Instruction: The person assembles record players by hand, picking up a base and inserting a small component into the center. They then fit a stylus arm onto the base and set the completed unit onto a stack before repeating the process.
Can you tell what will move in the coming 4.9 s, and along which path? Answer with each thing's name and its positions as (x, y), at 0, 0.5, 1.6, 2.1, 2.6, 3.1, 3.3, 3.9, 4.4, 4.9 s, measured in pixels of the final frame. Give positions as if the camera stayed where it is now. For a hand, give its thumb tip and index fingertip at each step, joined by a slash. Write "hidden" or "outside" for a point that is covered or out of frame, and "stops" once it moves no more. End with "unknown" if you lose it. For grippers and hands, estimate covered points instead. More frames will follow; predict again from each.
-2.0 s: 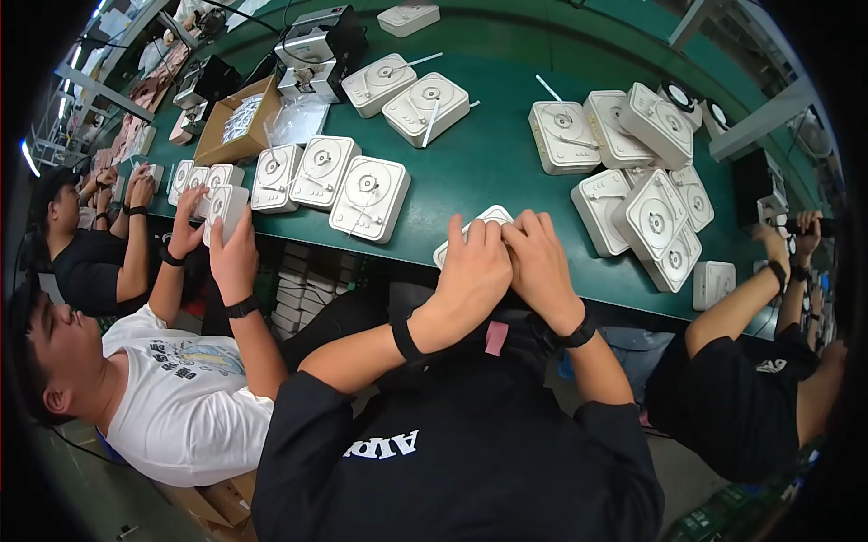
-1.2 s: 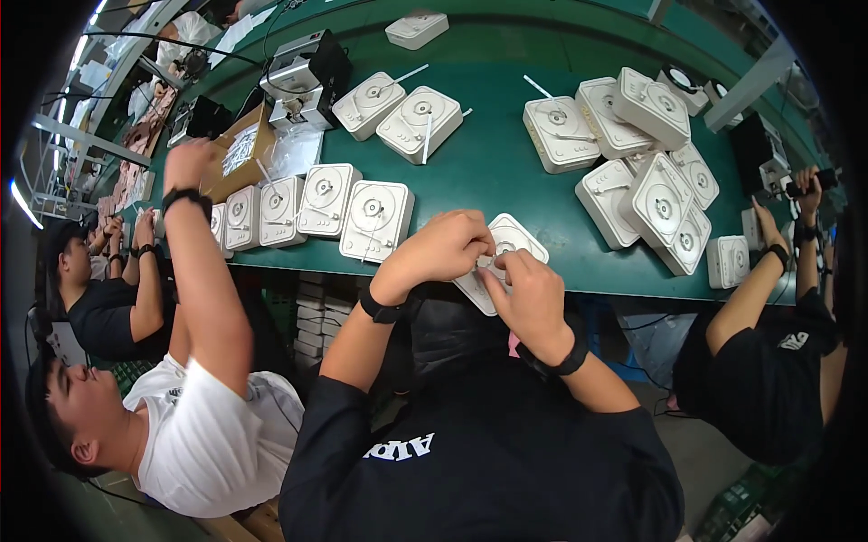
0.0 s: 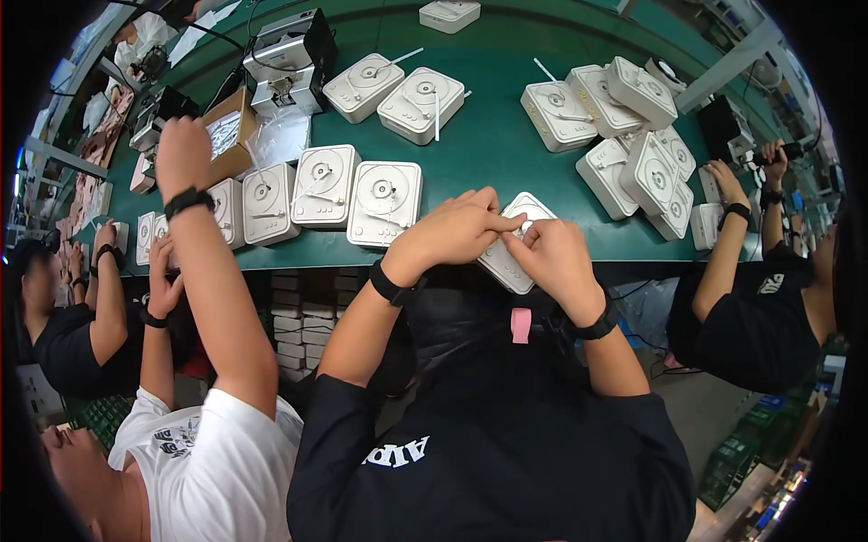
left hand: (494, 232)/(523, 226) (494, 221)/(523, 225) (507, 241)/(526, 229) (505, 254)/(509, 246) (520, 247)/(518, 243) (513, 271)/(518, 263) (511, 271)/(513, 262) (509, 244)/(516, 224) (524, 244)/(528, 223) (526, 244)/(524, 240)
right hand: (510, 234)/(529, 248) (521, 236)/(531, 242) (533, 246)/(536, 241) (540, 256)/(548, 244) (534, 252)/(541, 246) (542, 254)/(550, 239) (551, 275)/(555, 212) (519, 274)/(538, 192) stops

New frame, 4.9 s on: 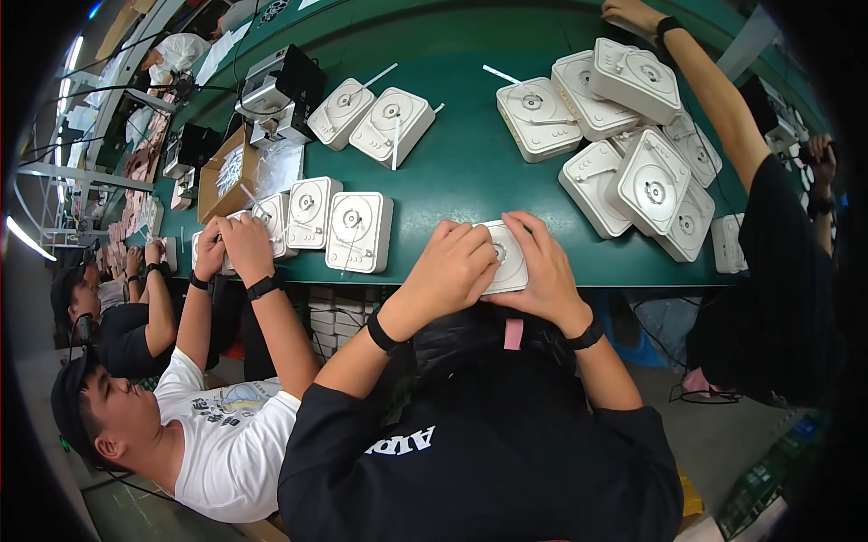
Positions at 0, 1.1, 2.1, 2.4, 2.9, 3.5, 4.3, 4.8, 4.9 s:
left hand: (493, 266)/(487, 263) (481, 266)/(487, 258) (490, 265)/(490, 247) (492, 287)/(489, 247) (491, 290)/(493, 255) (495, 293)/(503, 271) (501, 268)/(494, 265) stops
right hand: (492, 290)/(505, 215) (491, 294)/(505, 215) (499, 291)/(501, 237) (505, 299)/(502, 241) (505, 300)/(504, 239) (513, 293)/(511, 235) (503, 292)/(508, 241) stops

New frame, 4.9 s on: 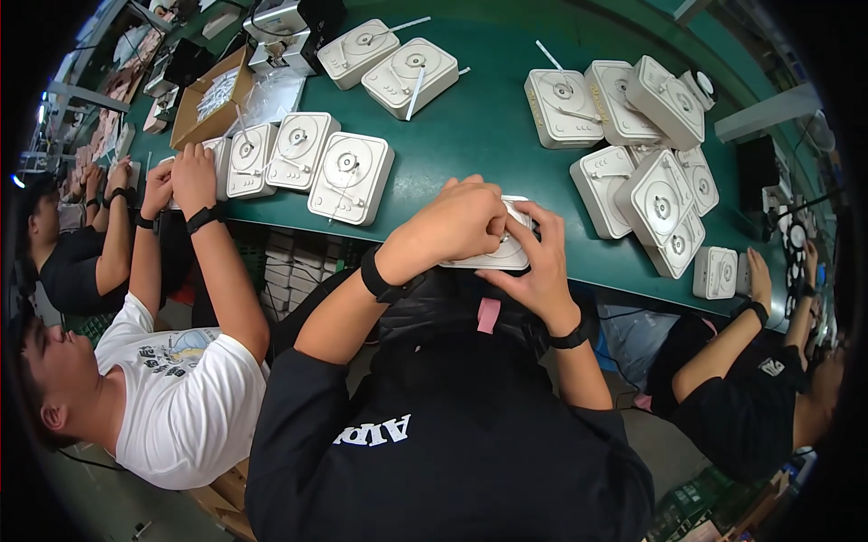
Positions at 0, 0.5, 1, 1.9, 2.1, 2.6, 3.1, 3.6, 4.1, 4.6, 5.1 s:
white mini record player: (491, 233) (493, 233) (485, 233) (487, 232) (485, 232) (711, 203) (703, 170) (708, 173) (708, 173) hidden hidden
white mini record player: (350, 178) (350, 178) (350, 178) (350, 178) (350, 178) (350, 178) (422, 190) (488, 213) stops
left hand: (488, 240)/(486, 233) (488, 243)/(492, 235) (486, 231)/(484, 216) (489, 235)/(500, 192) (480, 232)/(494, 186) (355, 220)/(330, 173) (428, 244)/(423, 196) (469, 256)/(474, 186) unknown
right hand: (484, 271)/(500, 216) (482, 269)/(500, 214) (483, 271)/(502, 211) (483, 267)/(515, 192) (484, 264)/(506, 184) (674, 222)/(737, 203) (692, 172)/(724, 187) (526, 249)/(517, 231) (526, 229)/(525, 223) (523, 230)/(521, 223) (520, 235)/(520, 239)

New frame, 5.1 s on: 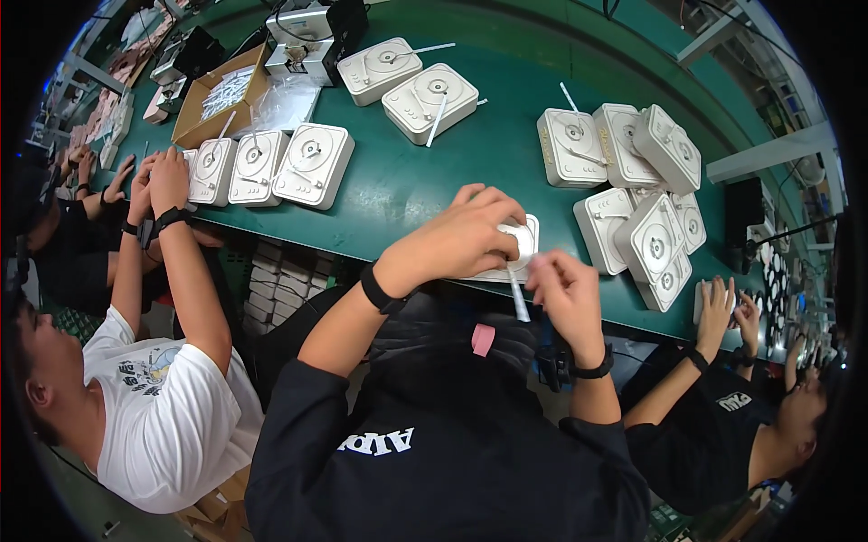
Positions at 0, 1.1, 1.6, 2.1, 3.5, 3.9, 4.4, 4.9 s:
left hand: (500, 266)/(506, 257) (495, 284)/(512, 231) (497, 271)/(508, 229) (497, 259)/(506, 228) (500, 260)/(481, 240) (503, 257)/(507, 234) (501, 236)/(502, 231) (492, 237)/(494, 235)
right hand: (526, 268)/(525, 271) (520, 260)/(518, 253) (518, 261)/(515, 254) (522, 249)/(524, 239) (509, 254)/(515, 247) (511, 252)/(516, 242) (506, 256)/(511, 241) (513, 250)/(519, 249)

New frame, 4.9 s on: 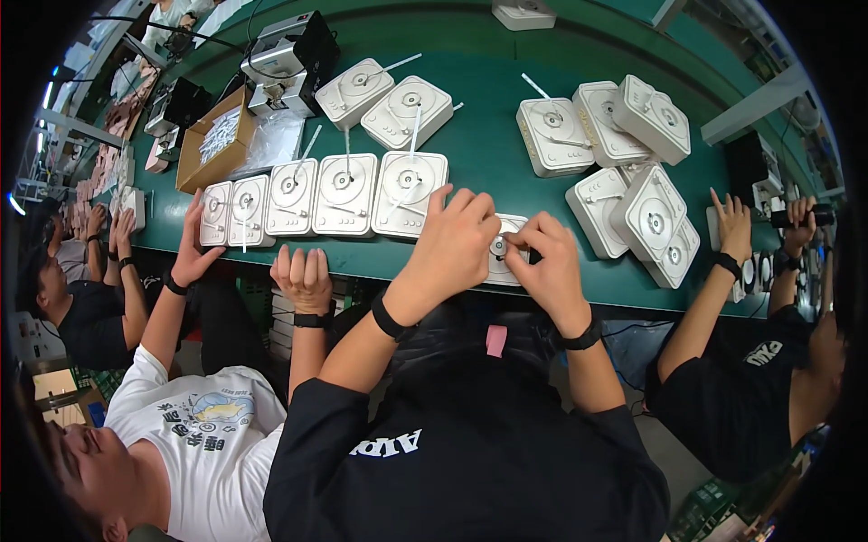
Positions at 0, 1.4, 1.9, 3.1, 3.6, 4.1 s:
left hand: (486, 235)/(487, 234) (483, 252)/(485, 233) (484, 259)/(483, 235) (492, 257)/(487, 243) stops
right hand: (509, 244)/(514, 243) (510, 243)/(503, 236) (508, 246)/(500, 228) (509, 248)/(503, 235) (505, 249)/(509, 239) (505, 251)/(508, 239)

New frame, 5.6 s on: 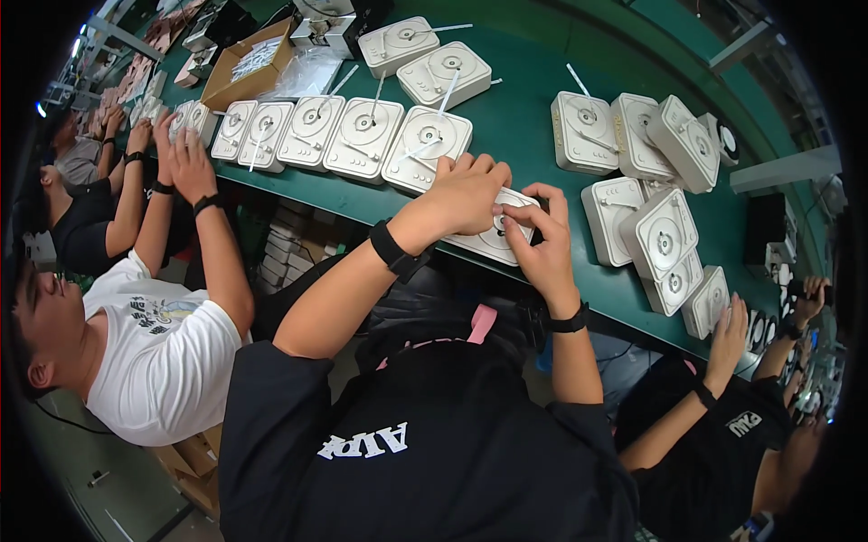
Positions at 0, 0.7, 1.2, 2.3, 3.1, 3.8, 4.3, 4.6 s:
left hand: (492, 211)/(502, 188) (492, 230)/(494, 220) (490, 234)/(492, 224) (482, 236)/(490, 224) (471, 226)/(480, 221) (491, 224)/(493, 218) (488, 228)/(481, 222) (484, 228)/(479, 220)
right hand: (511, 222)/(509, 210) (513, 224)/(510, 214) (511, 231)/(510, 219) (508, 233)/(503, 217) (516, 228)/(520, 218) (498, 238)/(503, 236) (500, 235)/(505, 234) (507, 241)/(513, 233)

